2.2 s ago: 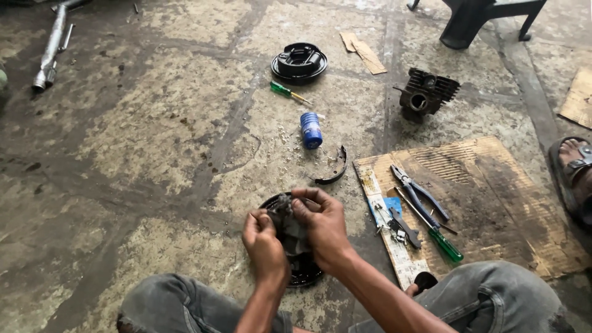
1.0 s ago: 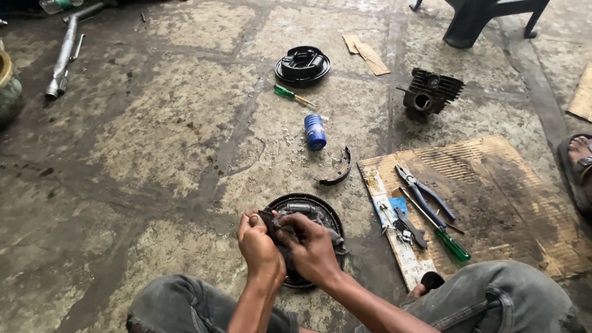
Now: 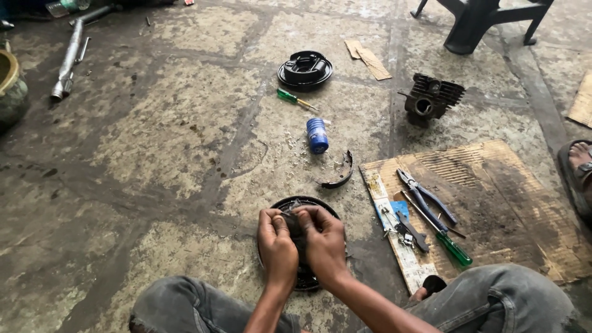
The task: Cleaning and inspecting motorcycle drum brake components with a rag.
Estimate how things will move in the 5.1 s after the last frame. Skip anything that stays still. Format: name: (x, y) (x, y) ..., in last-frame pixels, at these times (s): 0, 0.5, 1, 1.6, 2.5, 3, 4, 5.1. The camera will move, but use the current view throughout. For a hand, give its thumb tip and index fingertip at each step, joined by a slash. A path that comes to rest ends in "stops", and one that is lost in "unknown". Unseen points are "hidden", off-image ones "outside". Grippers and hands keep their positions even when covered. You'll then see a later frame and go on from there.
dirty grey rag: (296, 226) (291, 219) (290, 231) (315, 259) (303, 254) (311, 249) (280, 234) (305, 232)
curved metal brake shoe: (290, 224) (270, 223) (265, 237) (275, 229) (283, 215) (296, 211) (275, 217) (279, 205)
left hand: (275, 216)/(285, 220) (256, 210)/(259, 205) (246, 215)/(251, 212) (259, 199)/(270, 196) (236, 213)/(287, 209) (258, 200)/(292, 202) (279, 219)/(288, 215) (278, 212)/(290, 212)
right hand: (302, 215)/(292, 213) (300, 234)/(288, 234) (304, 244)/(293, 231) (294, 235)/(287, 231) (298, 230)/(292, 222) (308, 223)/(305, 217) (298, 238)/(278, 229) (290, 260)/(276, 265)

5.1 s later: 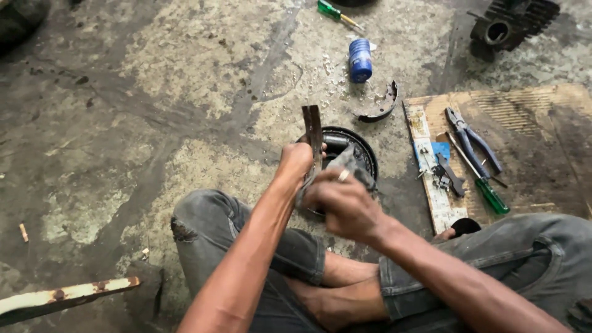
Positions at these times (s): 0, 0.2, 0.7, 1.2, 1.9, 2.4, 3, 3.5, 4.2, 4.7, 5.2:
dirty grey rag: (344, 168) (330, 180) (330, 161) (328, 182) (338, 166) (348, 168) (350, 144) (357, 151) (348, 173) (361, 163) (373, 150)
curved metal brake shoe: (314, 139) (319, 141) (324, 157) (326, 158) (316, 165) (331, 159) (332, 163) (337, 168) (353, 145) (354, 148) (342, 144)
left hand: (312, 147)/(325, 148) (314, 144)/(327, 149) (324, 151)/(337, 155) (320, 157)/(336, 151) (320, 152)/(329, 162) (326, 156)/(331, 163) (330, 158)/(335, 168) (324, 139)/(335, 153) (329, 154)/(326, 170) (327, 138)/(331, 145) (344, 135)/(345, 146)
right hand: (325, 195)/(311, 198) (339, 170)/(333, 172) (333, 176)/(327, 167) (334, 181)/(323, 176) (334, 166)/(328, 162) (353, 152)/(345, 145) (350, 152)/(347, 122) (366, 158)/(343, 133) (382, 137)/(371, 109) (382, 129)/(369, 117) (385, 119)/(379, 113)

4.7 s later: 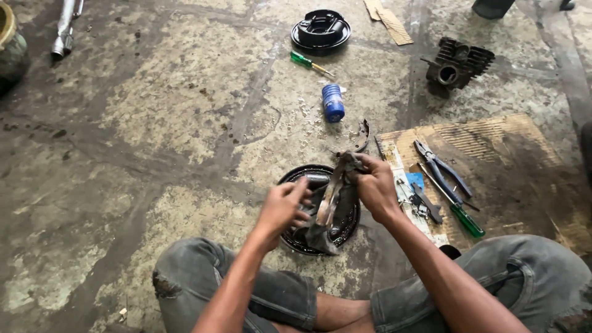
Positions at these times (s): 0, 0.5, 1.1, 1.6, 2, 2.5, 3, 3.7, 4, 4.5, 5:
dirty grey rag: (339, 205) (349, 192) (328, 231) (328, 234) (341, 231) (396, 225) (397, 218) (390, 223) (373, 218) (351, 212) (320, 203)
curved metal brake shoe: (331, 194) (319, 191) (311, 194) (317, 196) (349, 182) (421, 178) (411, 176) stops
curved metal brake shoe: (364, 141) (364, 141) (364, 141) (364, 141) (364, 141) (364, 141) (364, 141) (369, 148) (344, 156) (318, 199) (320, 182)
left hand: (305, 184)/(309, 190) (321, 181)/(322, 191) (304, 186)/(305, 197) (312, 192)/(313, 199) (302, 181)/(301, 192) (291, 178)/(296, 184) (292, 181)/(296, 186) (310, 177)/(312, 184) (308, 171)/(337, 182) (317, 186)/(324, 177) (320, 191)/(330, 183)
right hand: (356, 172)/(343, 162) (357, 164)/(351, 157) (325, 214)/(316, 207) (324, 213)/(330, 206) (367, 203)/(363, 201) (438, 198)/(447, 190) (437, 164)/(443, 168) (380, 157)/(376, 158) (359, 170)/(353, 170) (338, 214)/(331, 204) (344, 214)/(324, 211)

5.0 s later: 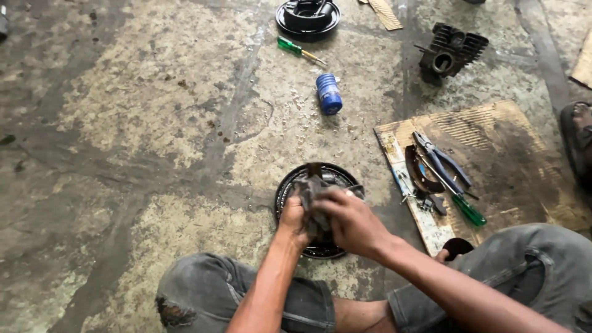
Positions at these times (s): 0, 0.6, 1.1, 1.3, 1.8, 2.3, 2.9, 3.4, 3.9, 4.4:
dirty grey rag: (316, 202) (329, 200) (335, 192) (329, 206) (328, 208) (334, 203) (338, 185) (330, 192) (334, 189) (341, 184)
curved metal brake shoe: (314, 179) (338, 185) (349, 157) (347, 161) (352, 170) (347, 174) (343, 165) (328, 175) (327, 172) (347, 165)
left hand: (311, 187)/(320, 178) (313, 178)/(325, 177) (320, 187)/(326, 193) (311, 179)/(316, 196) (311, 187)/(300, 190) (330, 198)/(336, 199) (334, 191)/(340, 202) (328, 202)/(331, 189) (325, 194)/(333, 193) (323, 188)/(334, 187)
right hand: (342, 213)/(321, 211) (321, 210)/(326, 179) (343, 181)/(356, 142) (343, 191)/(353, 147) (352, 203)/(354, 165) (356, 195)/(360, 162) (353, 194)/(351, 163) (353, 179)/(351, 167) (353, 177)/(345, 173) (373, 166)/(363, 166)

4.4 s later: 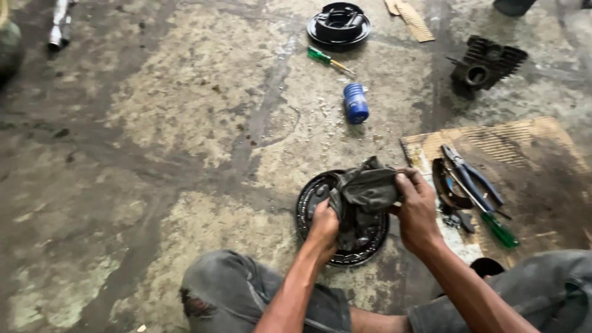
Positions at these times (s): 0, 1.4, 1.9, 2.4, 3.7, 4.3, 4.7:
dirty grey rag: (364, 192) (351, 202) (336, 203) (330, 207) (331, 214) (332, 217) (315, 211)
curved metal brake shoe: (372, 174) (334, 181) (317, 180) (312, 185) (305, 184) (319, 186) (335, 184)
left hand: (346, 196)/(357, 195) (350, 216)/(359, 200) (334, 217)/(339, 199) (329, 215)/(335, 202) (318, 217)/(323, 195) (323, 223)/(332, 208) (301, 198)/(320, 191)
right hand: (398, 177)/(387, 175) (372, 184)/(372, 179) (353, 192)/(350, 188) (343, 188)/(340, 176) (329, 210)/(335, 196) (335, 205)/(335, 185) (341, 193)/(343, 175)

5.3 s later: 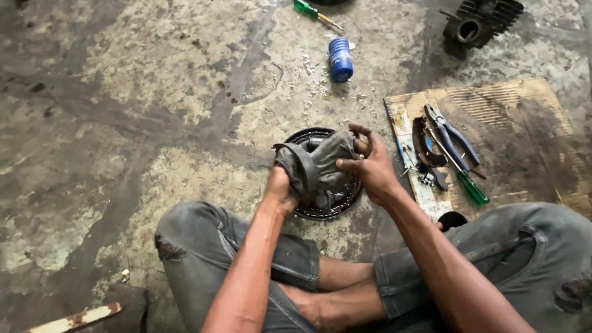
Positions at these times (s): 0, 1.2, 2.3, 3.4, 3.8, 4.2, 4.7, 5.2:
dirty grey rag: (326, 165) (327, 175) (322, 173) (321, 168) (340, 146) (314, 154) (324, 154) (327, 158)
curved metal brake shoe: (303, 165) (330, 169) hidden (310, 149) (310, 155) (305, 147) (310, 149) (318, 145)
left hand: (294, 158)/(310, 153) (322, 165)/(338, 165) (321, 160)/(328, 166) (311, 157)/(316, 138) (307, 165)/(318, 150) (315, 156)/(318, 149) (317, 154)/(321, 147) (316, 165)/(323, 154)
right hand: (339, 162)/(344, 132) (328, 143)/(331, 149) (321, 137)/(321, 140) (329, 150)/(322, 131) (356, 116)/(346, 113) (324, 140)/(319, 139) (323, 141)/(316, 136) (332, 131)/(330, 138)

